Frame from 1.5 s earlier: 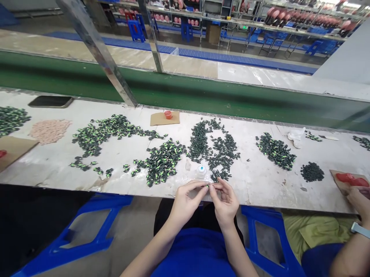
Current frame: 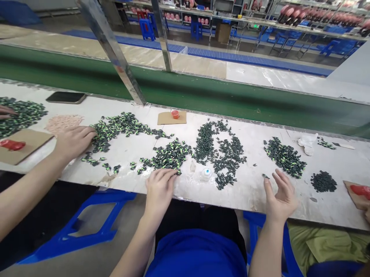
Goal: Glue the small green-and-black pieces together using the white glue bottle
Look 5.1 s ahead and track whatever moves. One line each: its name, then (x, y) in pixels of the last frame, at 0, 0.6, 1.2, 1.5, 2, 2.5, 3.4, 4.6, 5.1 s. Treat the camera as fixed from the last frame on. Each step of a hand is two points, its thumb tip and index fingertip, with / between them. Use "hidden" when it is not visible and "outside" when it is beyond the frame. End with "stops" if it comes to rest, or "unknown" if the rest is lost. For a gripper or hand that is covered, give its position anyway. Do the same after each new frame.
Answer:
white glue bottle with blue tip: (206, 175) (210, 178) (232, 187) (224, 188) (222, 187) (222, 187) (218, 174) (204, 167) (204, 167)
small green-and-black piece: (266, 176) (274, 173) stops
left hand: (175, 176)/(179, 174) (176, 166)/(180, 168) (198, 182)/(200, 183) (198, 181)/(199, 175) (198, 181)/(199, 175) (198, 181)/(199, 177) (199, 182)/(200, 180) (200, 182)/(202, 184) (200, 182)/(203, 184)
right hand: (263, 179)/(267, 176) (204, 180)/(211, 176) (228, 186)/(228, 182) (221, 183)/(222, 188) (219, 183)/(219, 189) (220, 182)/(221, 191) (214, 178)/(223, 170) (231, 164)/(229, 163) (224, 167)/(223, 169)

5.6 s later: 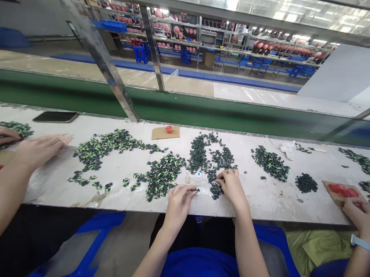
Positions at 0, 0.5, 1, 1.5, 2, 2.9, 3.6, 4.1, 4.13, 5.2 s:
white glue bottle with blue tip: (198, 177) (198, 177) (198, 177) (198, 177) (198, 177) (198, 177) (208, 182) (222, 190) (222, 190) (215, 189)
small green-and-black piece: (198, 190) (203, 190) (203, 191) (203, 189) (206, 193) (250, 179) (278, 191) stops
small green-and-black piece: hidden hidden hidden hidden hidden hidden (186, 183) (195, 189) stops
left hand: (192, 191)/(196, 191) (198, 191)/(203, 189) (198, 192)/(204, 190) (199, 192)/(205, 189) (200, 194)/(208, 191) (172, 180)/(176, 180) (183, 185)/(187, 184) (192, 190)/(196, 183) (192, 190)/(195, 183) (193, 191)/(194, 186)
right hand: (217, 177)/(217, 181) (207, 190)/(205, 189) (206, 192)/(203, 194) (206, 194)/(203, 190) (207, 195)/(207, 184) (250, 179)/(249, 176) (200, 184)/(205, 179) (220, 187)/(219, 188) (220, 186)/(218, 187) (212, 186)/(213, 192)

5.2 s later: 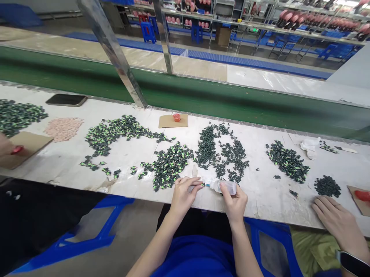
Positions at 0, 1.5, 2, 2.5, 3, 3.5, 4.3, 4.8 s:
white glue bottle with blue tip: (224, 187) (211, 178) (205, 176) (204, 179) stops
small green-and-black piece: (203, 184) (198, 184) (185, 185) (186, 186) (200, 186) (211, 187) (222, 202) (225, 211)
tiny dark green piece: hidden hidden hidden hidden (247, 176) (214, 195) hidden hidden
left hand: (200, 185)/(202, 180) (195, 186)/(199, 186) (182, 190)/(186, 187) (183, 191)/(184, 189) (197, 190)/(200, 188) (205, 194)/(214, 195) (213, 205)/(223, 214) (221, 220)/(229, 224)
right hand: (222, 183)/(221, 188) (204, 170)/(214, 157) (190, 172)/(202, 156) (245, 178)/(245, 174) (248, 175)/(246, 179) (216, 200)/(211, 195) (221, 214)/(230, 205) (232, 229)/(232, 209)

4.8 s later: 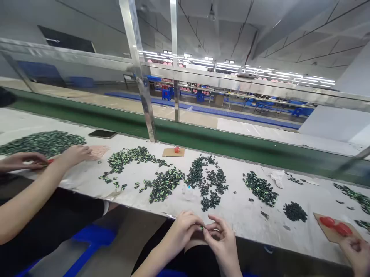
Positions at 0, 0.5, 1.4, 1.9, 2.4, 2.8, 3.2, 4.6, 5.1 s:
white glue bottle with blue tip: (190, 190) (190, 190) (190, 190) (196, 190) (211, 202) (202, 202) (199, 200) (196, 186) (192, 184)
small green-and-black piece: (203, 226) (202, 227) (245, 207) stops
left hand: (197, 224)/(204, 229) (197, 226)/(204, 231) (164, 178)/(168, 178) (167, 181)/(173, 182) (183, 201)/(188, 197) (183, 201)/(186, 199) (183, 201)/(186, 199) (175, 242)/(174, 232) unknown
right hand: (204, 227)/(207, 216) (202, 231)/(206, 219) (197, 197)/(206, 187) (191, 194)/(196, 193) (209, 203)/(209, 204) (200, 201)/(200, 208) (199, 200)/(200, 209) (191, 191)/(200, 183) (207, 191)/(209, 184)

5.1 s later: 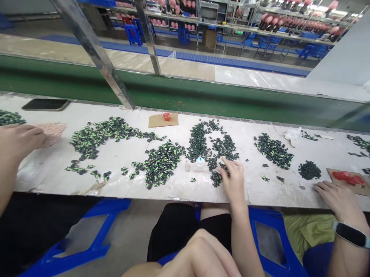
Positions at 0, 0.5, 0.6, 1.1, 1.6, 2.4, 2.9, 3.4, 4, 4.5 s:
white glue bottle with blue tip: (200, 163) (200, 163) (200, 163) (200, 163) (200, 163) (200, 163) (200, 163) (200, 163) (228, 171) (229, 182)
small green-and-black piece: (193, 180) (193, 180) (193, 180) (193, 180) (198, 180) (201, 185) (218, 181) (249, 175) stops
tiny dark green piece: hidden hidden hidden (233, 163) (201, 180) (202, 184) hidden hidden hidden hidden
right hand: (219, 166)/(220, 157) (232, 160)/(228, 163) (231, 160)/(228, 163) (235, 164)/(232, 165) (203, 182)/(201, 177) (201, 186)/(205, 178) (221, 182)/(220, 181) (204, 168)/(214, 156) (223, 176)/(227, 173) (229, 179)/(227, 184)

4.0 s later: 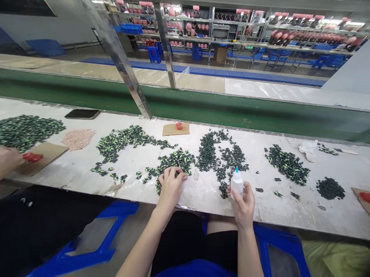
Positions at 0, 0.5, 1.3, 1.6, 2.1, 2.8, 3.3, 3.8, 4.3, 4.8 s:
white glue bottle with blue tip: (236, 183) (237, 195) (226, 194) (226, 193) (227, 194) (213, 180) (200, 173) stops
small green-and-black piece: hidden (205, 189) (207, 190) (207, 190) (207, 190) (200, 191) (196, 192) (201, 195) (207, 191) (206, 196)
tiny dark green piece: hidden hidden hidden hidden hidden hidden hidden (238, 179) (210, 191) (208, 195)
left hand: (183, 176)/(186, 178) (204, 190)/(207, 186) (204, 191)/(206, 186) (204, 191)/(205, 188) (205, 190)/(205, 189) (203, 191)/(205, 190) (191, 193)/(195, 193) (197, 197)/(201, 195) (201, 192)/(207, 190) (202, 194)/(208, 195)
right hand: (231, 189)/(235, 185) (238, 192)/(235, 198) (223, 190)/(223, 196) (223, 189)/(224, 195) (225, 190)/(224, 195) (209, 184)/(221, 180) (236, 178)/(235, 176) (241, 177)/(238, 181) (211, 192)/(206, 189) (209, 195)/(204, 196)

